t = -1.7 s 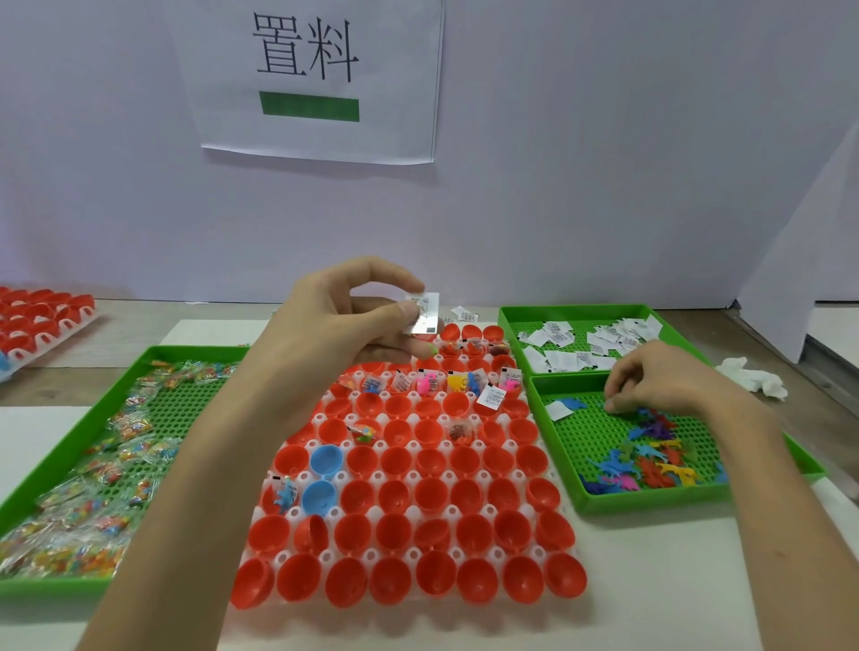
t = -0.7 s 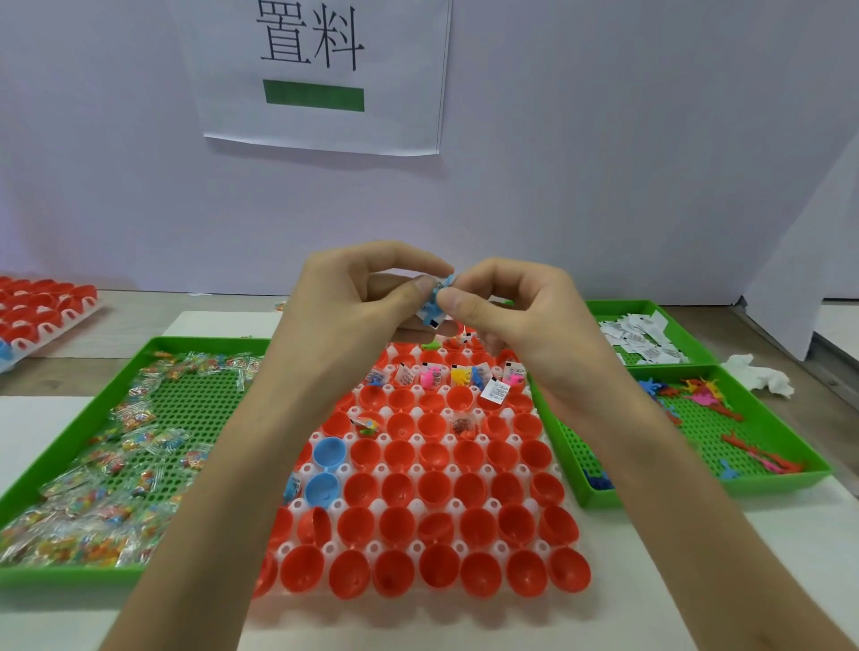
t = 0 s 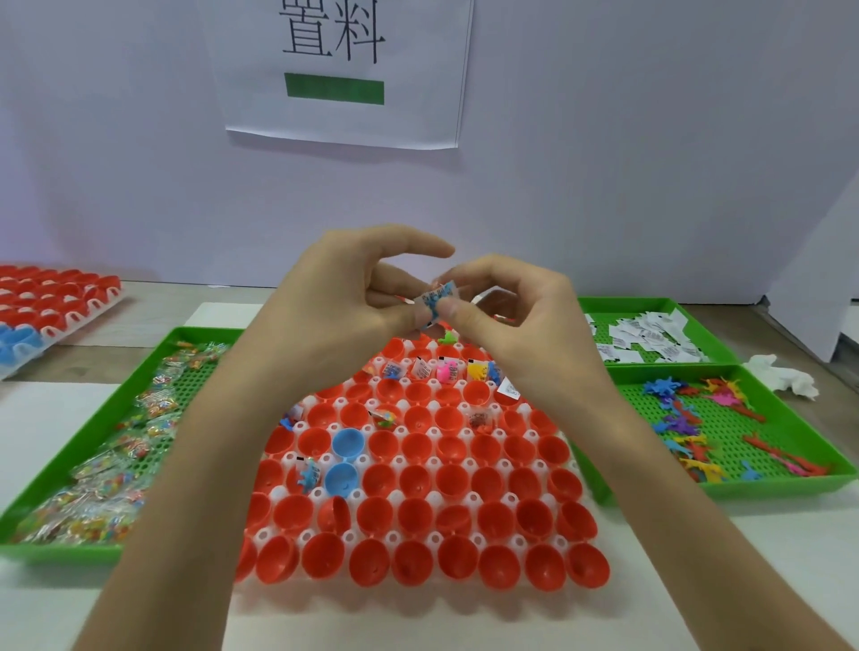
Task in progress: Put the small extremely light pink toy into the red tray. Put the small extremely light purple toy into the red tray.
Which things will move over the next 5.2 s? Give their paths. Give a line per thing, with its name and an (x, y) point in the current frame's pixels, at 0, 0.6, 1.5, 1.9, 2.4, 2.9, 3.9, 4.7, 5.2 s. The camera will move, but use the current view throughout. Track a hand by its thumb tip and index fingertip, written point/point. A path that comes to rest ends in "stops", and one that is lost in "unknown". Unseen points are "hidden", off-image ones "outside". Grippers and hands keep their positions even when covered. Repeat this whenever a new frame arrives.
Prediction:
white printed paper slip: (442, 295) (392, 334) (346, 387) (328, 408) (328, 408) (328, 408) (328, 408) hidden hidden
small blue toy: (434, 301) (386, 343) (341, 395) (323, 415) (323, 415) (323, 415) (323, 415) hidden hidden
white printed paper slip: hidden hidden hidden hidden hidden (579, 346) (512, 282) (466, 295) (450, 277)
small clear candy packet: hidden hidden hidden hidden hidden hidden (365, 309) (421, 283) (459, 266)
left hand: (429, 312)/(456, 245) (368, 348)/(382, 306) (282, 292)/(287, 301) (279, 300)/(286, 305) (247, 412)/(250, 378) (223, 430)/(242, 387) (376, 287)/(364, 277) (464, 303)/(483, 280) (441, 284)/(454, 252)
right hand: (439, 297)/(435, 283) (369, 342)/(372, 339) (312, 406)/(316, 405) (314, 386)/(318, 376) (593, 332)/(589, 329) (585, 356)/(577, 342) (510, 287)/(511, 274) (478, 301)/(473, 290) (506, 318)/(509, 326)

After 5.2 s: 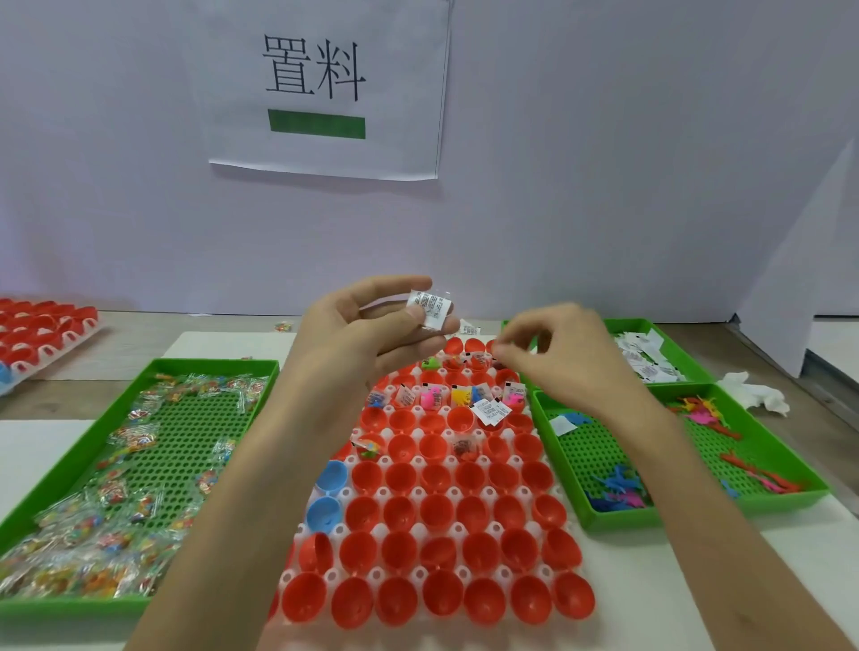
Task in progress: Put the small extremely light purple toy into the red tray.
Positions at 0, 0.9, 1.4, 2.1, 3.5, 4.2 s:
white printed paper slip: (429, 309) (428, 314) (431, 317) (429, 316) (431, 317) (456, 330)
blue toy dinosaur: (577, 419) (577, 419) (577, 419) hidden (572, 416) (511, 323)
white QR-code paper slip: (495, 411) (498, 391) hidden hidden hidden hidden
small clear candy packet: (438, 298) (420, 302) (423, 307) (421, 305) (423, 308) (444, 323)
left hand: (421, 316)/(432, 285) (420, 316)/(433, 289) (422, 319)/(435, 292) (422, 317)/(436, 292) (421, 322)/(441, 293) (446, 327)/(463, 304)
right hand: (487, 345)/(490, 353) (493, 381)/(502, 386) (573, 347)/(582, 329) (470, 415)/(482, 422) (574, 424)/(570, 417) (525, 319)/(514, 314)

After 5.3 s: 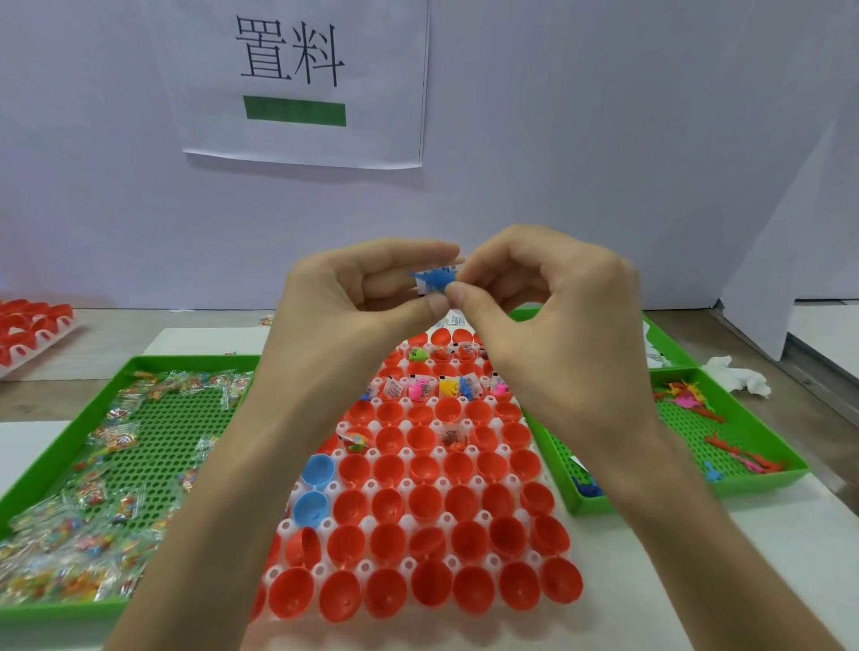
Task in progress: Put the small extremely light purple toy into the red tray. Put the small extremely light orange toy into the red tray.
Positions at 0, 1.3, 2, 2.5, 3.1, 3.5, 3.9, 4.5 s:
white printed paper slip: (436, 279) (450, 291) (421, 309) (401, 321) (355, 388) (334, 417) (318, 439) (318, 439)
blue toy dinosaur: (436, 279) (456, 273) (454, 279) (405, 304) (318, 432) (320, 439) stops
left hand: (453, 296)/(462, 245) (445, 278)/(460, 258) (447, 307)/(445, 290) (363, 354)/(383, 313) (219, 447)/(223, 413) (213, 444)/(223, 434) (198, 426)/(210, 410) (327, 282)/(328, 258)
right hand: (453, 284)/(459, 283) (468, 278)/(464, 255) (468, 278)/(460, 261) (418, 305)/(417, 283) (318, 417)/(308, 419) (313, 435)/(307, 434) (438, 329)/(426, 329) (545, 355)/(529, 350)

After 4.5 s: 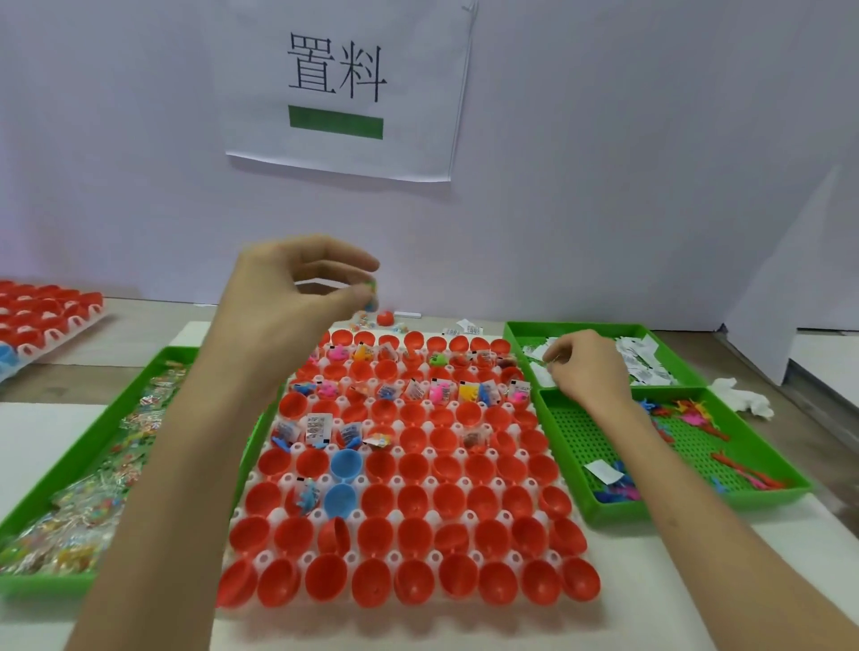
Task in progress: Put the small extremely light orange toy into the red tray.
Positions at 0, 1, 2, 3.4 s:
small clear candy packet: (370, 294) hidden (461, 302) hidden
white paper slip: (548, 357) (486, 309) (464, 285) hidden
left hand: (376, 285)/(381, 262) (485, 311)/(488, 284) (454, 295)/(461, 276) (352, 283)/(354, 268)
right hand: (559, 367)/(544, 362) (584, 334)/(586, 337) (471, 307)/(485, 298) (403, 431)/(401, 430)

